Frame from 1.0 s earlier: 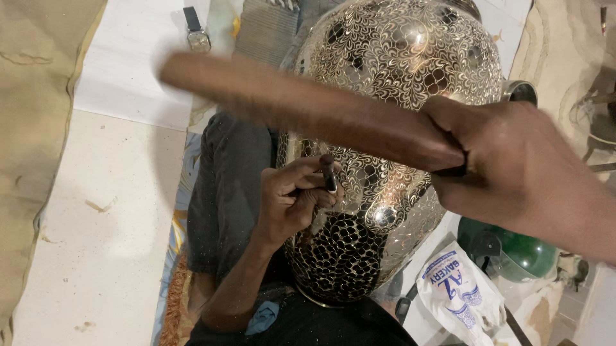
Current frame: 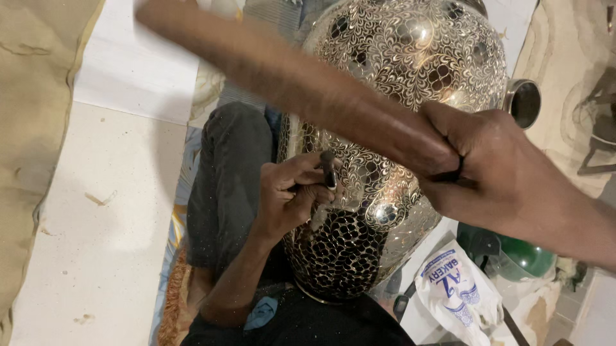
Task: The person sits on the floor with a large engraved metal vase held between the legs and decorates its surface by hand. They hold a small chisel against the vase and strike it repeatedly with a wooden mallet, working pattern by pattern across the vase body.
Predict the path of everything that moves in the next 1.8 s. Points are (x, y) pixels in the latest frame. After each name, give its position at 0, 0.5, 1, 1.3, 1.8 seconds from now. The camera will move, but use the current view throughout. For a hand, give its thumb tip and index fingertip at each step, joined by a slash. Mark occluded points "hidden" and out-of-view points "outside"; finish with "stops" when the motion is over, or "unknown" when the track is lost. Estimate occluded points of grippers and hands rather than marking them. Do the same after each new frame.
wooden mallet stick: (303, 86) (307, 64) (318, 69) (299, 85) (322, 146)
left hand: (327, 176)/(334, 156) (326, 177)/(334, 159) (321, 175)/(331, 154) (321, 176)/(330, 160) (324, 171)/(337, 169)
right hand: (420, 171)/(420, 165) (425, 155)/(423, 145) (420, 163)/(426, 156) (430, 174)/(425, 164) (450, 184)/(449, 174)

